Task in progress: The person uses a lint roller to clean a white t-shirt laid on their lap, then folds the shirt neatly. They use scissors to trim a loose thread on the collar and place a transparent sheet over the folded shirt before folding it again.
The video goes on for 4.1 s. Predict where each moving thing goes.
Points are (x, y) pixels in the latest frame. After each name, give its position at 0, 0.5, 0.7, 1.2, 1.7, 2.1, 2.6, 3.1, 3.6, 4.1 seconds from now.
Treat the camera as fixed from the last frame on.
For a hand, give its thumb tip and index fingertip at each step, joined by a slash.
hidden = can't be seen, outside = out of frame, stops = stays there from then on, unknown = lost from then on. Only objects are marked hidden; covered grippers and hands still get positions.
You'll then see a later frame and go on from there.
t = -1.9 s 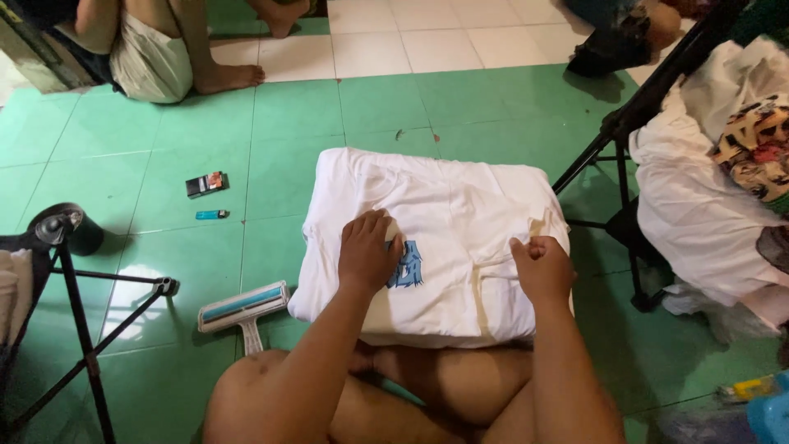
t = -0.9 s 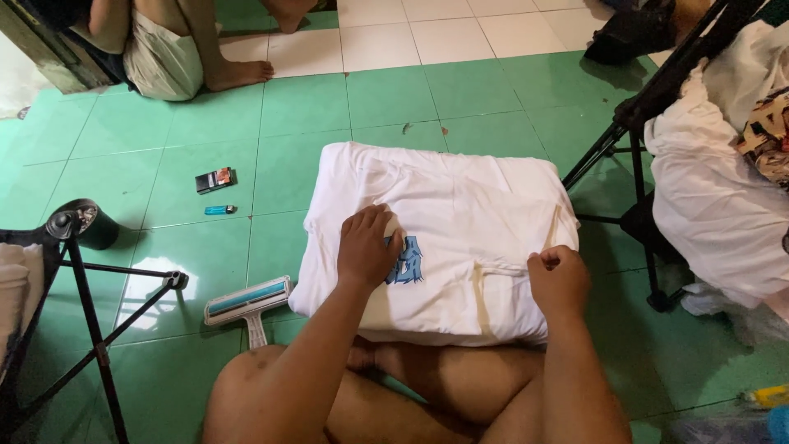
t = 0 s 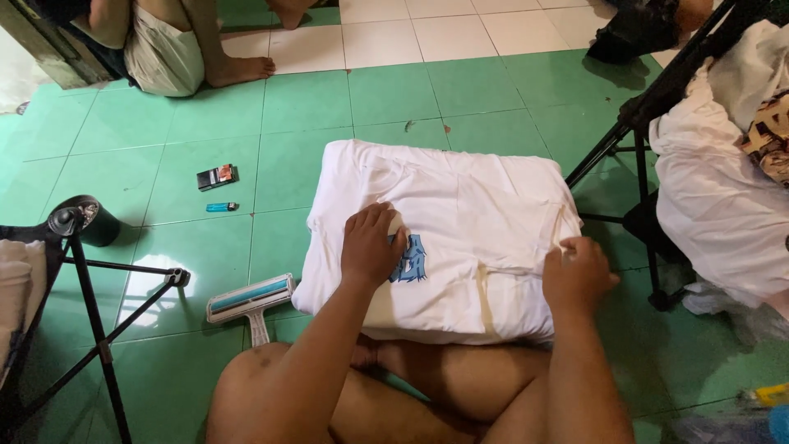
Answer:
white t-shirt with blue print: (446, 244) (446, 243) (448, 243) (448, 245) (451, 226) stops
right hand: (553, 253)/(559, 247) (477, 230)/(485, 207) (491, 232)/(512, 208) (494, 233)/(515, 209) (408, 254)/(408, 241) (406, 252)/(411, 242) stops

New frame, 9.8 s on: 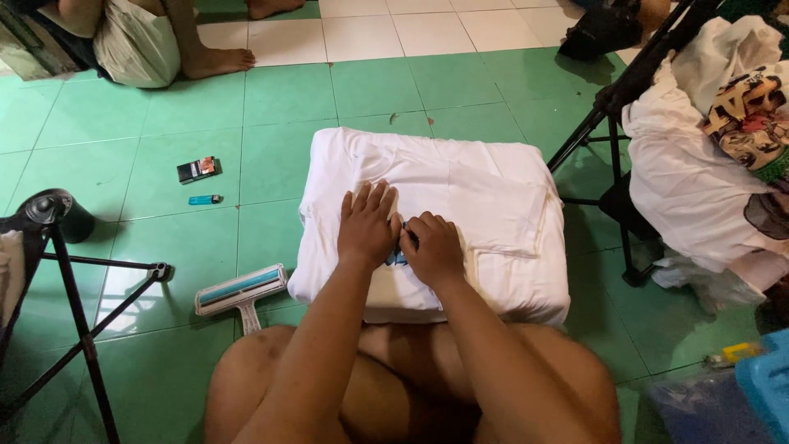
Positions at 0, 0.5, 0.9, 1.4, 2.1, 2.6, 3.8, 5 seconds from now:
white t-shirt with blue print: (443, 207) (443, 205) (445, 205) (447, 208) (440, 220) (429, 240) (417, 237) (407, 246)
left hand: (396, 215)/(392, 193) (396, 215)/(393, 192) (395, 213)/(392, 190) (366, 235)/(344, 207) (361, 258)/(382, 224) (364, 212)/(376, 198) (327, 188)/(342, 180) (408, 173)/(406, 175)
right hand: (404, 231)/(409, 235) (405, 230)/(410, 236) (414, 242)/(415, 242) (415, 243)/(415, 243) (416, 274)/(398, 227) (452, 260)/(421, 233) (412, 317)/(390, 284) (405, 245)/(414, 210)

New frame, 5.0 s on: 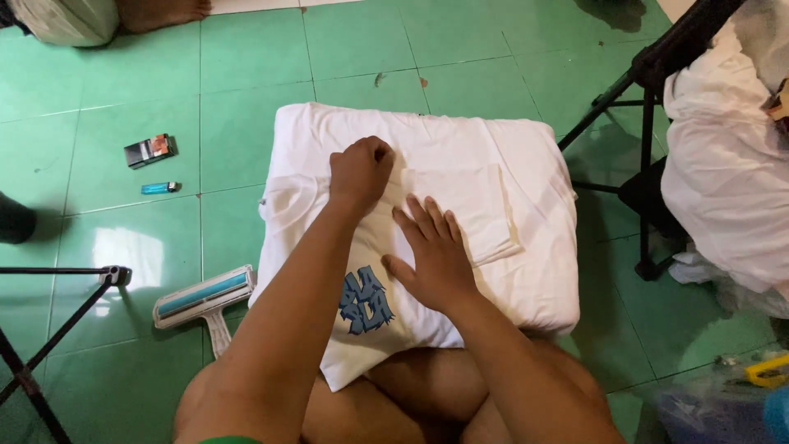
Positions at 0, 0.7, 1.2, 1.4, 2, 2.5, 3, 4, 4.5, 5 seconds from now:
white t-shirt with blue print: (390, 253) (401, 257) (396, 257) (397, 254) (408, 253) (396, 253) stops
blue thread snips: hidden hidden hidden hidden (454, 155) (424, 173) (423, 199) (423, 200) (424, 200) (414, 204)
left hand: (390, 161)/(388, 162) (391, 152)/(388, 158) (389, 154)/(391, 144) (388, 147)/(389, 137) (391, 156)/(403, 145) (393, 156)/(399, 147) (391, 154)/(397, 147) (386, 152)/(392, 135) (389, 155)/(395, 136) (383, 168)/(388, 154)
right hand: (386, 257)/(396, 212) (744, 245)/(746, 243) unknown

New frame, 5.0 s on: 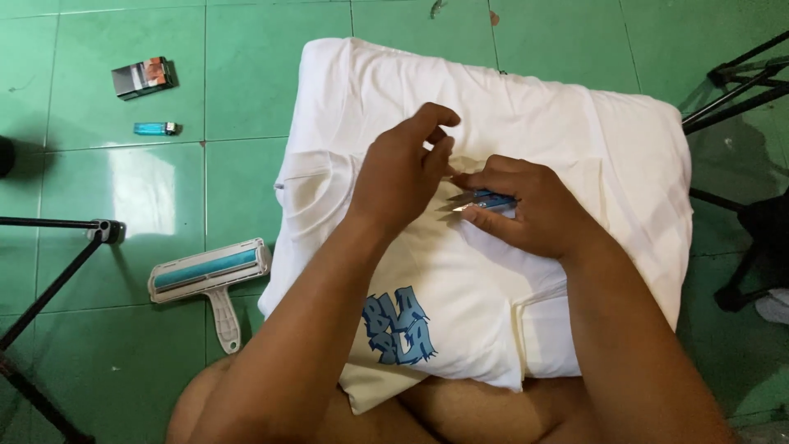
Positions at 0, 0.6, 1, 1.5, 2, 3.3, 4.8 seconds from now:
blue thread snips: (478, 201) (496, 167) (489, 172) (488, 173) (486, 172) (504, 157) hidden
left hand: (444, 144)/(454, 122) (436, 146)/(446, 118) (434, 145)/(439, 109) (433, 146)/(437, 106) (433, 146)/(434, 103) (427, 134)/(412, 86) (410, 213)/(412, 181)
right hand: (463, 206)/(459, 188) (481, 174)/(486, 166) (480, 178)/(486, 173) (480, 179)/(486, 175) (476, 178)/(484, 172) (485, 164)/(491, 153) unknown

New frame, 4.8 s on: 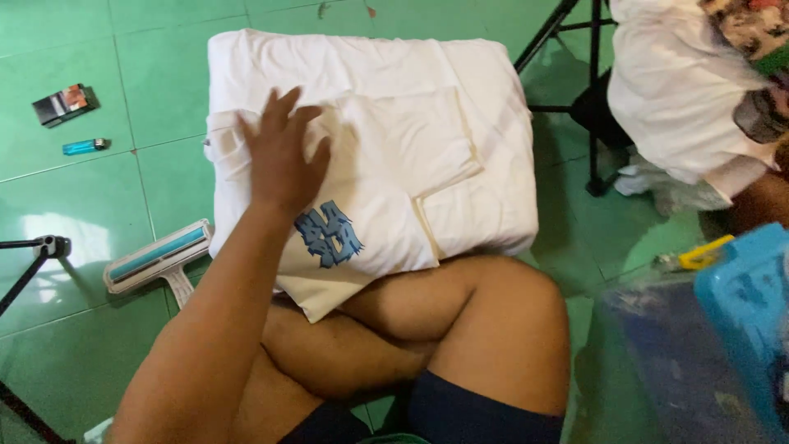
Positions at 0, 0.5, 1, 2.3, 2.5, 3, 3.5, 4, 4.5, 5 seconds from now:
white t-shirt with blue print: (351, 185) (352, 199) (347, 202) (363, 199) (363, 198) (360, 182) (377, 3) (367, 161) (377, 152) (369, 145)
left hand: (328, 145)/(322, 119) (291, 178)/(271, 141) (267, 182)/(208, 147) (348, 142)/(328, 109) (350, 135)/(338, 121) (343, 95)/(329, 96) (240, 24)/(215, 0) (302, 224)/(289, 204) (334, 152)/(333, 119) (333, 161)/(335, 151)

